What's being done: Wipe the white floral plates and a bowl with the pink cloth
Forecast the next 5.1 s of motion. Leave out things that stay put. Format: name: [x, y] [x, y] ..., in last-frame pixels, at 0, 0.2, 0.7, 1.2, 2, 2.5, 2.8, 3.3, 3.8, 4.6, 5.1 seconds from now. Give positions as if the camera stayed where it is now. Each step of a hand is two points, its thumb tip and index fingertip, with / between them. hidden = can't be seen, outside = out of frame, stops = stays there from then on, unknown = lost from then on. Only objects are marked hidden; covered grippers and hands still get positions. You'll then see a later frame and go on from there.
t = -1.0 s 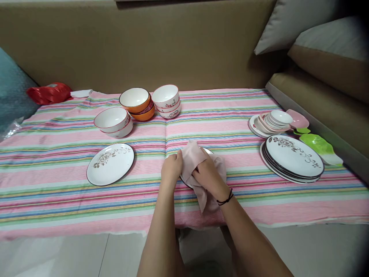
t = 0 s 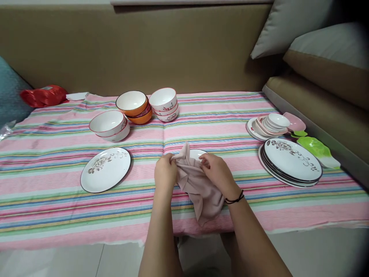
pink cloth: [200, 185] [200, 184] [202, 182] [200, 178] [202, 176] [201, 176] [200, 175] [201, 176] [202, 179] [204, 180] [206, 183]
left hand: [173, 160]/[178, 161] [172, 162]/[178, 159] [184, 161]/[176, 159] [163, 160]/[168, 158] [177, 158]/[178, 153] [182, 159]/[184, 150] [176, 154]/[170, 144] [175, 160]/[169, 156] [177, 159]/[174, 160] [178, 159]/[177, 167] [178, 159]/[176, 168]
right hand: [206, 165]/[199, 160] [210, 159]/[206, 161] [205, 159]/[200, 160] [199, 170]/[193, 164] [194, 169]/[190, 158] [194, 169]/[191, 159] [192, 169]/[188, 160] [196, 166]/[195, 167] [190, 166]/[189, 164] [198, 164]/[195, 163] [196, 166]/[202, 173]

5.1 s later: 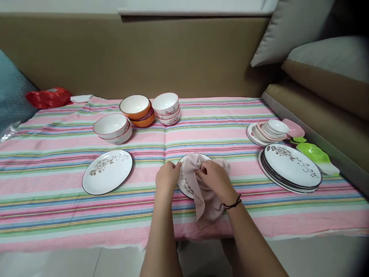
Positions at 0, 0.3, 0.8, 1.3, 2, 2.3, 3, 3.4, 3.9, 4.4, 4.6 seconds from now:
white floral plate: [196, 176] [196, 175] [196, 176] [196, 175] [196, 176] [196, 175] [200, 168] [202, 167] [206, 164] [213, 163] [207, 163]
pink cloth: [206, 187] [205, 186] [204, 182] [203, 175] [203, 179] [205, 178] [207, 175] [206, 173] [212, 167] [215, 169] [216, 170]
left hand: [180, 162]/[177, 171] [180, 162]/[178, 171] [180, 162]/[179, 170] [176, 172]/[177, 169] [187, 181]/[181, 165] [190, 189]/[176, 158] [189, 154]/[184, 151] [185, 150]/[195, 143] [196, 154]/[197, 142] [224, 170]/[212, 144] [214, 163]/[204, 142]
right hand: [197, 170]/[203, 177] [197, 167]/[195, 168] [191, 167]/[191, 157] [189, 166]/[180, 163] [197, 168]/[198, 153] [195, 166]/[189, 165] [191, 160]/[199, 146] [188, 162]/[190, 144] [202, 157]/[207, 145] unknown

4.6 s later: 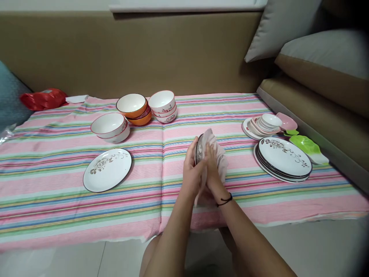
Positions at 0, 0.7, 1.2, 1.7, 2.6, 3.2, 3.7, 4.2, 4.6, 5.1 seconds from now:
white floral plate: [204, 158] [201, 159] [197, 162] [189, 155] [191, 164] [193, 173] [194, 166] [192, 165] [192, 175] [188, 153]
pink cloth: [212, 164] [210, 169] [204, 167] [206, 173] [210, 179] [214, 181] [211, 180] [211, 178] [211, 180] [207, 176]
left hand: [209, 157]/[199, 137] [195, 150]/[190, 140] [185, 146]/[189, 146] [165, 143]/[179, 141] [170, 144]/[182, 146] [177, 147]/[187, 151] [175, 145]/[185, 146] [172, 145]/[183, 147] [176, 149]/[185, 153] [162, 143]/[174, 141]
right hand: [201, 156]/[207, 141] [196, 154]/[196, 146] [183, 159]/[187, 143] [208, 145]/[209, 155] [208, 149]/[216, 159] [211, 157]/[223, 162] [212, 149]/[220, 159] [211, 149]/[221, 158] [206, 152]/[217, 160] [209, 149]/[218, 159]

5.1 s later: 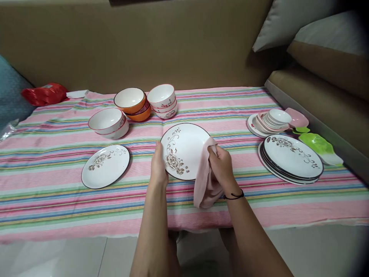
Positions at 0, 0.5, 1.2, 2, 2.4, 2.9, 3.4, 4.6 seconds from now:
white floral plate: [186, 152] [191, 165] [189, 171] [181, 155] [188, 194] [183, 145] [192, 178] [187, 162]
pink cloth: [206, 176] [210, 176] [210, 178] [203, 176] [212, 186] [201, 173] [212, 183] [203, 178]
left hand: [159, 140]/[172, 138] [171, 143]/[181, 143] [171, 145]/[182, 149] [154, 141]/[168, 139] [180, 159]/[187, 166] [156, 142]/[168, 137] [178, 150]/[187, 155] [168, 149]/[176, 150]
right hand: [208, 147]/[218, 158] [212, 145]/[224, 157] [204, 154]/[214, 162] [199, 149]/[205, 157] [199, 164]/[211, 170] [199, 148]/[200, 150] [204, 154]/[209, 162] [203, 153]/[204, 150]

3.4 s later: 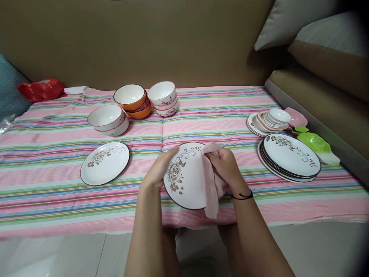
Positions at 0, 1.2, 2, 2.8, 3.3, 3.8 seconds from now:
white floral plate: [192, 175] [187, 159] [185, 177] [183, 200] [184, 194] [183, 198]
pink cloth: [212, 180] [203, 176] [205, 185] [210, 212] [204, 206] [204, 207]
left hand: [179, 147]/[188, 152] [168, 147]/[176, 148] unknown
right hand: [205, 151]/[209, 160] [203, 150]/[205, 148] [205, 168]/[203, 164] [201, 199]/[193, 185] [179, 191]/[178, 172] [209, 188]/[206, 192]

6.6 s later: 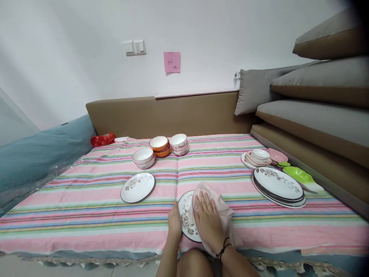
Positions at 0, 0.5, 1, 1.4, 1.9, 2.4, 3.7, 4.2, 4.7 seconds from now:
white floral plate: [195, 215] [195, 215] [196, 214] [195, 216] [206, 202] [207, 190] [204, 199] [202, 193] [203, 197]
pink cloth: [213, 215] [210, 215] [210, 221] [209, 221] [214, 208] [220, 203] [214, 205] [212, 201] [212, 206]
left hand: [177, 199]/[185, 207] [176, 198]/[185, 207] [177, 198]/[185, 208] [176, 199]/[185, 210] [191, 181]/[198, 190] [193, 170]/[192, 183] [202, 176]/[194, 187] [192, 173]/[188, 184] [194, 177]/[194, 173]
right hand: [196, 212]/[194, 196] [192, 209]/[189, 195] [190, 219]/[184, 204] [189, 218]/[184, 203] [197, 199]/[194, 184] [213, 173]/[221, 182] [208, 175]/[215, 184] [208, 178]/[205, 173] [210, 183]/[207, 178]

